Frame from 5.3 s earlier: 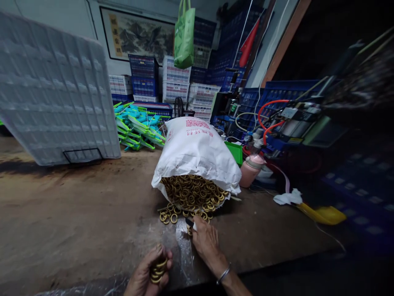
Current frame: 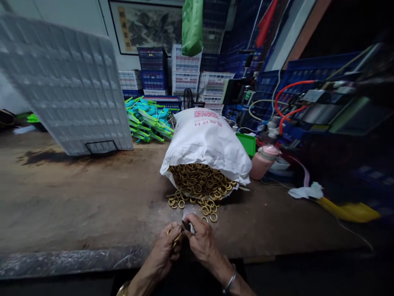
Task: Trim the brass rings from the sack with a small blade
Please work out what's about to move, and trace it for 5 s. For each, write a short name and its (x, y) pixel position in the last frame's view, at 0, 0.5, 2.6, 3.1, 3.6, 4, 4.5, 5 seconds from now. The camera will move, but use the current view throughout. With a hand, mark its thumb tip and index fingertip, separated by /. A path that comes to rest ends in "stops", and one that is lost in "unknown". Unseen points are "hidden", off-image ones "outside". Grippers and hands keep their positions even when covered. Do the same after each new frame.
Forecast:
small blade with white handle: (189, 227) (195, 222) (206, 222) (212, 223) (204, 228) (198, 235) (196, 232) (192, 237)
brass ring: hidden hidden (202, 225) (204, 222) (193, 228) (186, 229) stops
right hand: (188, 228)/(184, 226) (186, 219)/(188, 228) (208, 225)/(207, 220) (208, 223)/(207, 221) (196, 226)/(193, 224) (191, 234)/(187, 233) (188, 225)/(189, 238) (199, 244)/(188, 239)

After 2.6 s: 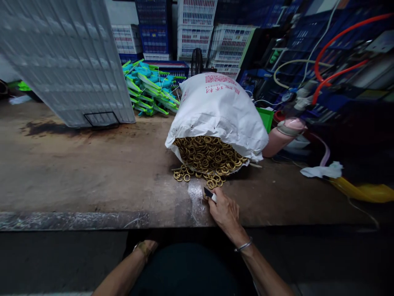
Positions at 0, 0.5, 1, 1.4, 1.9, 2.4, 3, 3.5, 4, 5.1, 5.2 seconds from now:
small blade with white handle: (211, 195) (217, 196) (209, 200) (203, 206) (201, 203) (196, 208) (224, 190) (213, 195) (201, 197) (195, 203) (194, 204)
brass ring: (206, 197) (209, 195) (198, 199) (191, 201) (190, 202) (190, 201) (187, 208) hidden hidden hidden hidden
brass ring: hidden hidden hidden hidden hidden hidden hidden (209, 196) (189, 197) stops
right hand: (213, 198)/(212, 194) (213, 196)/(212, 194) (202, 198)/(198, 196) (196, 205)/(192, 204) (193, 198)/(194, 208) (203, 214)/(193, 209) (222, 190)/(222, 187) (212, 196)/(208, 193) (192, 195)/(193, 200) unknown

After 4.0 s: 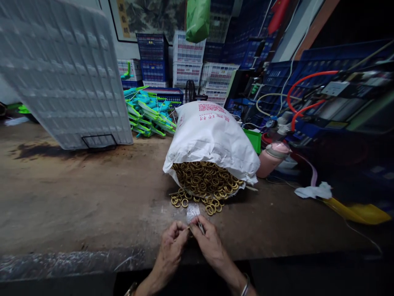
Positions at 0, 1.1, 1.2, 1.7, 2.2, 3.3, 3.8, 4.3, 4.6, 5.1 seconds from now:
small blade with white handle: (201, 226) (194, 234) (194, 235) (192, 224) (186, 204) (195, 216) (193, 219) (189, 230) (186, 231) (183, 210)
brass ring: hidden hidden hidden hidden hidden (181, 226) (180, 227) (181, 226) (180, 224) (177, 234)
left hand: (191, 228)/(187, 235) (186, 227)/(184, 236) (186, 227)/(183, 235) (186, 232)/(183, 241) (173, 227)/(175, 229) (181, 227)/(183, 233) (182, 228)/(182, 236) (178, 225)/(177, 233) (179, 227)/(176, 233) (176, 232)/(179, 244)

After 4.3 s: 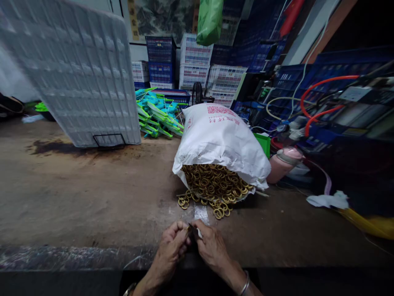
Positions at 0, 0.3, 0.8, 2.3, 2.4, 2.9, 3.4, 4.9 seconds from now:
small blade with white handle: (198, 233) (194, 233) (191, 212) (205, 222) (205, 223) (201, 227) (205, 223) (185, 213)
bunch of brass rings: hidden hidden (182, 246) hidden hidden hidden hidden (169, 247)
brass ring: (190, 228) (188, 225) (188, 236) hidden hidden hidden hidden hidden
left hand: (188, 227)/(186, 234) (189, 229)/(186, 234) (187, 234)/(189, 246) (190, 223)/(189, 221) (192, 223)/(192, 226) (194, 231)/(191, 238) (193, 227)/(190, 237) (174, 227)/(174, 231)
right hand: (200, 236)/(191, 232) (200, 240)/(190, 232) (198, 216)/(189, 203) (193, 222)/(195, 230) (191, 225)/(195, 232) (193, 223)/(193, 230) (197, 219)/(196, 228) (189, 215)/(185, 213)

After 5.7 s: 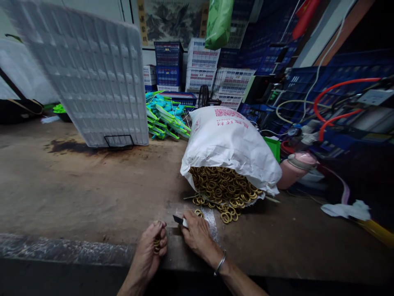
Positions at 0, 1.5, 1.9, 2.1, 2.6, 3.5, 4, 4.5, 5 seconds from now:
small blade with white handle: (182, 222) (201, 225) (195, 235) (194, 236) (202, 219) (203, 227) (200, 227) (195, 235) (200, 223)
bunch of brass rings: (157, 244) hidden hidden hidden (179, 251) (182, 244) (181, 246) (180, 248) (180, 250)
brass ring: (200, 215) (200, 215) (200, 215) (200, 215) (197, 219) (192, 228) (191, 230) (189, 230) (193, 238)
left hand: (164, 222)/(164, 226) (190, 227)/(189, 239) (189, 228)/(186, 238) (189, 229)/(186, 239) (185, 232)/(186, 242) (187, 225)/(187, 230) (191, 230)/(189, 241) (191, 229)/(188, 239) (191, 238)/(191, 246)
right hand: (186, 226)/(182, 221) (192, 221)/(191, 235) (202, 241)/(192, 236) (203, 241)/(192, 237) (209, 226)/(200, 218) (196, 225)/(196, 226) (192, 223)/(194, 231) (201, 241)/(190, 235) (207, 230)/(200, 222)

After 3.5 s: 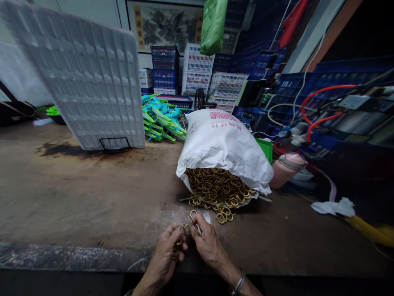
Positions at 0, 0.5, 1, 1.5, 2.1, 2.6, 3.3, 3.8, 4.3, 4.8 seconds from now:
small blade with white handle: (198, 228) (195, 228) (191, 237) (196, 225) (196, 213) (199, 222) (197, 223) (189, 235) (193, 210) (199, 209)
bunch of brass rings: (177, 245) (177, 247) (176, 249) (175, 251) (171, 251) (178, 244) (174, 239) (172, 240) (174, 253) (172, 252)
brass ring: (188, 229) (186, 231) (185, 231) (188, 239) hidden hidden hidden hidden hidden hidden
brass ring: (193, 215) (193, 215) (193, 215) (193, 215) (189, 220) (186, 226) (185, 230) (183, 230) (180, 236) hidden
left hand: (183, 226)/(183, 231) (186, 231)/(185, 242) (186, 230)/(184, 241) (186, 239)/(187, 247) (178, 231)/(180, 227) (182, 227)/(183, 231) (185, 229)/(185, 240) (185, 228)/(182, 240) (180, 231)/(184, 243) (179, 228)/(180, 237)
right hand: (191, 226)/(191, 227) (188, 224)/(189, 232) (197, 242)/(186, 236) (203, 231)/(197, 224) (196, 214)/(197, 211) (188, 223)/(191, 227) (188, 222)/(188, 231) (196, 244)/(185, 237) (202, 215)/(195, 206) (206, 215)/(199, 208)

